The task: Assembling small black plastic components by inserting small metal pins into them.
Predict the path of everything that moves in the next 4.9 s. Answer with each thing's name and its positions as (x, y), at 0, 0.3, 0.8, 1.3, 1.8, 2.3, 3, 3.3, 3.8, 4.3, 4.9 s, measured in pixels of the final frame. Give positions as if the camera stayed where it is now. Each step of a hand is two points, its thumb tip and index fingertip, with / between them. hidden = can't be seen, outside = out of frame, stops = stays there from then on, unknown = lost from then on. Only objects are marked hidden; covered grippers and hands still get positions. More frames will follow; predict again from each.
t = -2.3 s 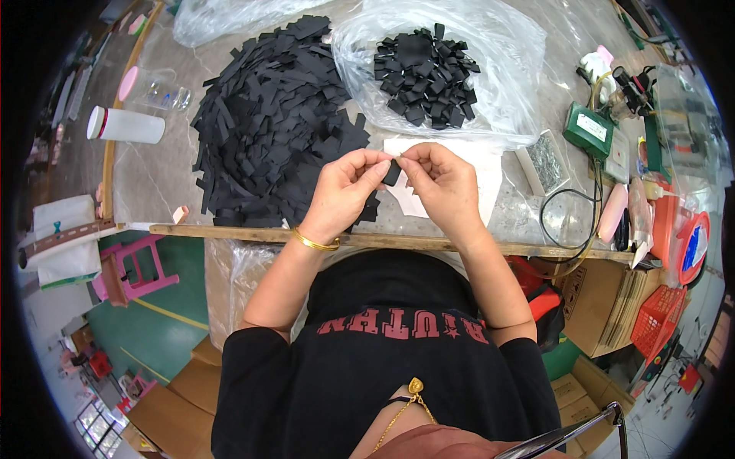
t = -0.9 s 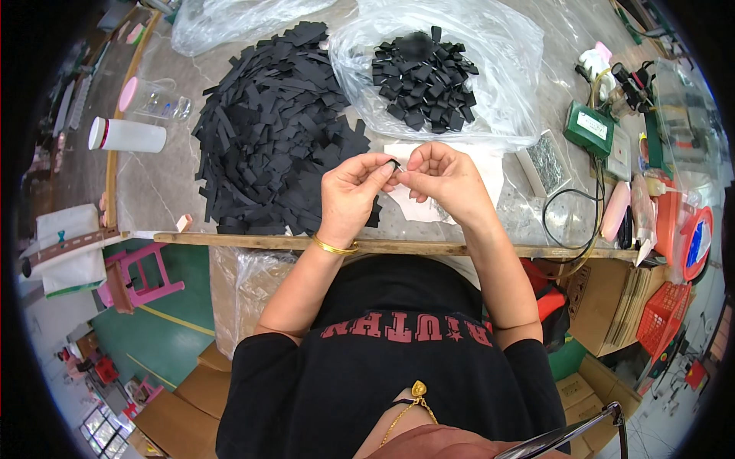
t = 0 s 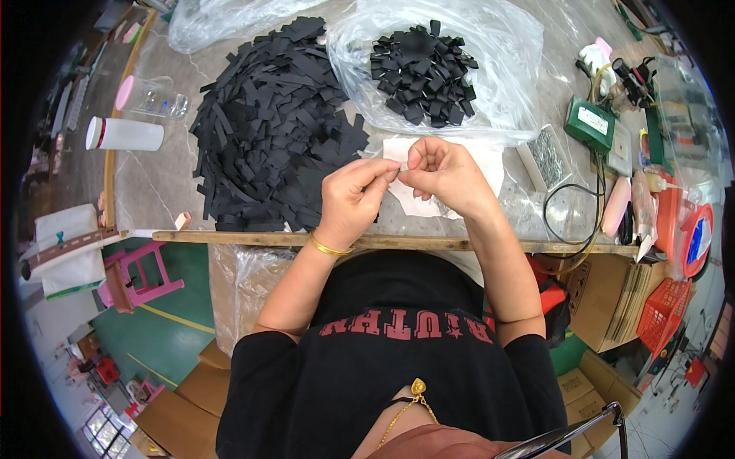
left hand: (388, 171)/(392, 162) (387, 169)/(389, 159) (389, 171)/(391, 169) (386, 173)/(394, 169) (391, 178)/(395, 171) (390, 168)/(392, 160) (387, 172)/(391, 162) (390, 172)/(394, 162) (396, 164)/(398, 156) outside/(465, 32) (98, 290)/(291, 409)
right hand: (402, 175)/(413, 167) (402, 173)/(413, 170) (408, 176)/(415, 173) (408, 179)/(416, 178) (408, 180)/(417, 175) (409, 172)/(407, 167) (411, 168)/(398, 159) (411, 169)/(400, 161) (424, 164)/(414, 159) (486, 180)/(491, 180) (485, 181)/(491, 177)

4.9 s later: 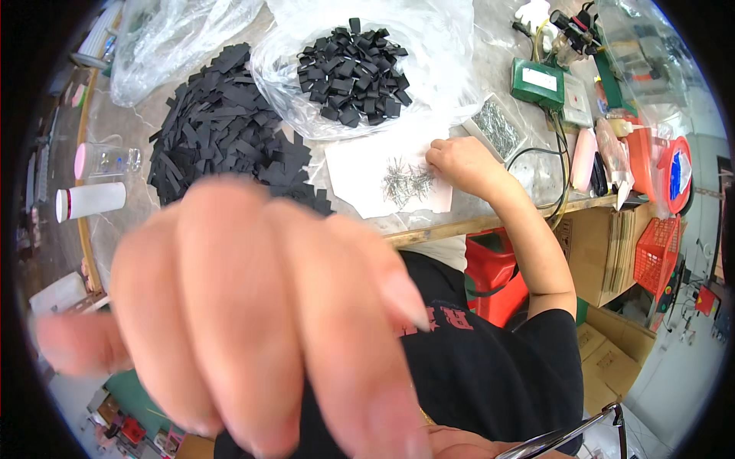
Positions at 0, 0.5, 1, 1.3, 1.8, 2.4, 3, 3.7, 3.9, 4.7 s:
small metal safety pin: hidden hidden hidden hidden (401, 169) (383, 176) (375, 177) (373, 179) (360, 178) hidden
right hand: (438, 167)/(442, 162) (440, 164)/(442, 163) (437, 165)/(439, 163) (445, 160)/(450, 157) (408, 168)/(406, 166) (386, 185)/(385, 182) (379, 185)/(385, 173) (380, 185)/(376, 176) (367, 184)/(364, 181) (358, 180)/(344, 167)

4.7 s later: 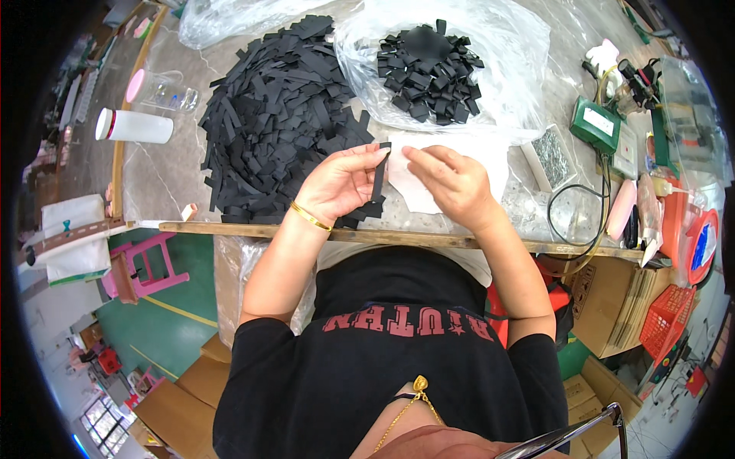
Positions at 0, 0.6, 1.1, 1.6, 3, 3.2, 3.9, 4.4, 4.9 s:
black ribbon strip: (380, 170) (405, 161) (406, 159) (405, 160) (399, 147) (400, 149) (403, 156) (398, 151) (403, 154)
left hand: (376, 154)/(382, 148) (395, 161)/(397, 154) (394, 163)/(398, 152) (398, 163)/(400, 154) (392, 149)/(395, 141) (393, 151)/(395, 142) (395, 158)/(396, 149) stops
right hand: (418, 169)/(410, 153) (414, 178)/(414, 176) (417, 177)/(417, 177) (420, 179)/(415, 176) (415, 159)/(411, 155) stops

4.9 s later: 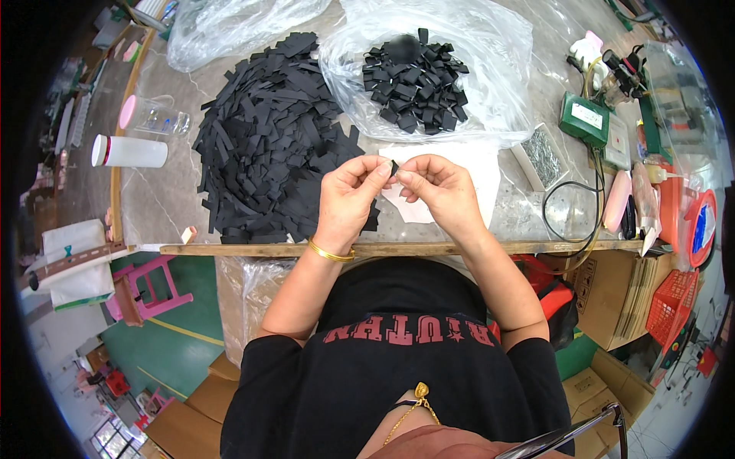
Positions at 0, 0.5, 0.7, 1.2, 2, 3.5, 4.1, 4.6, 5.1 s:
small metal safety pin: hidden hidden hidden hidden hidden hidden (456, 172) (445, 173) (440, 168)
left hand: (386, 169)/(390, 163) (389, 175)/(393, 168) (385, 170)/(389, 164) (389, 174)/(391, 164) (393, 177)/(398, 169) (399, 145)/(397, 130) (452, 167)/(448, 161) (440, 171)/(437, 170) (425, 159)/(428, 165)
right hand: (404, 173)/(400, 172) (407, 176)/(403, 175) (405, 178)/(401, 177) (404, 172)/(400, 176) (413, 178)/(404, 171) (475, 183)/(476, 184) (464, 180)/(465, 175) (455, 182)/(453, 178) (451, 172)/(450, 169)

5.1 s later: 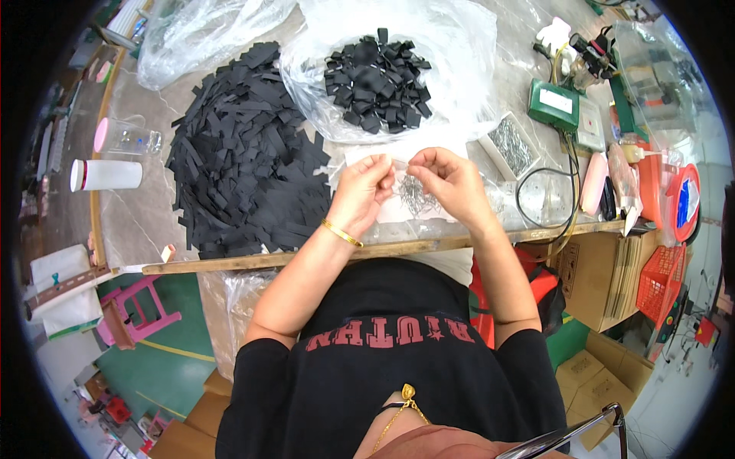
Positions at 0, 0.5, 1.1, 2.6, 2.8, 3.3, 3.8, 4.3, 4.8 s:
black ribbon strip: hidden hidden hidden hidden hidden (304, 157) (327, 139) (328, 143) (337, 145)
left hand: (388, 160)/(391, 166) (392, 171)/(399, 170) (381, 159)/(380, 168) (313, 138)/(308, 135) (316, 142)/(312, 139) (299, 141)/(298, 137) (314, 138)/(324, 135) (321, 146)/(329, 140) (329, 142)/(334, 140)
right hand: (414, 170)/(413, 168) (402, 173)/(405, 166) (409, 164)/(412, 150) (390, 167)/(387, 162) (379, 163)/(375, 158) (330, 176)/(323, 170) (338, 154)/(338, 151) (339, 154)/(339, 152) (349, 136)/(347, 132)

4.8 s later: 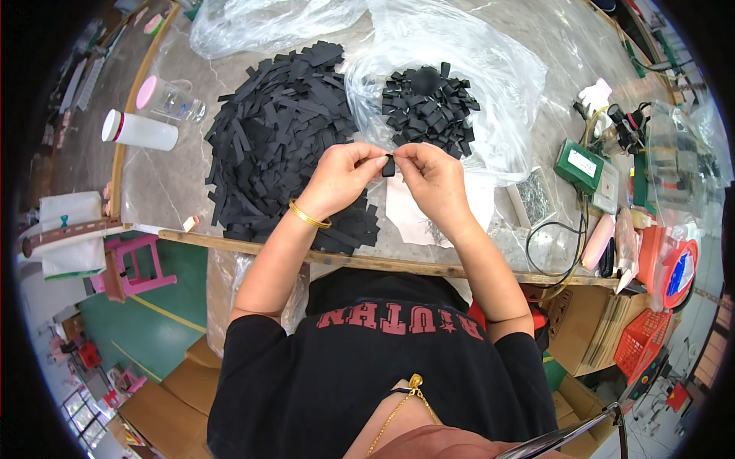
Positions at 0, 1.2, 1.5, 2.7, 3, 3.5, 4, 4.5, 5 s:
black ribbon strip: (388, 165) (392, 151) (394, 157) (402, 174) (396, 167) (398, 178) (402, 180) (394, 169) (395, 168)
small metal safety pin: hidden (403, 155) (401, 162) (406, 173) (401, 172) (406, 178) (406, 178) (402, 173) (402, 170)
left hand: (382, 161)/(385, 159) (384, 155)/(387, 146) (387, 161)/(390, 151) (392, 175)/(397, 169) (389, 168)/(391, 160) (388, 176)/(394, 169) (396, 181)/(400, 173) (390, 178)/(390, 164) (389, 176)/(392, 165)
right hand: (402, 161)/(401, 157) (415, 160)/(415, 152) (408, 166)/(408, 159) (402, 177)/(411, 169) (406, 175)/(413, 171) (411, 180)/(421, 175) (410, 183)/(423, 178) (413, 174)/(408, 173) (411, 172)/(404, 172)

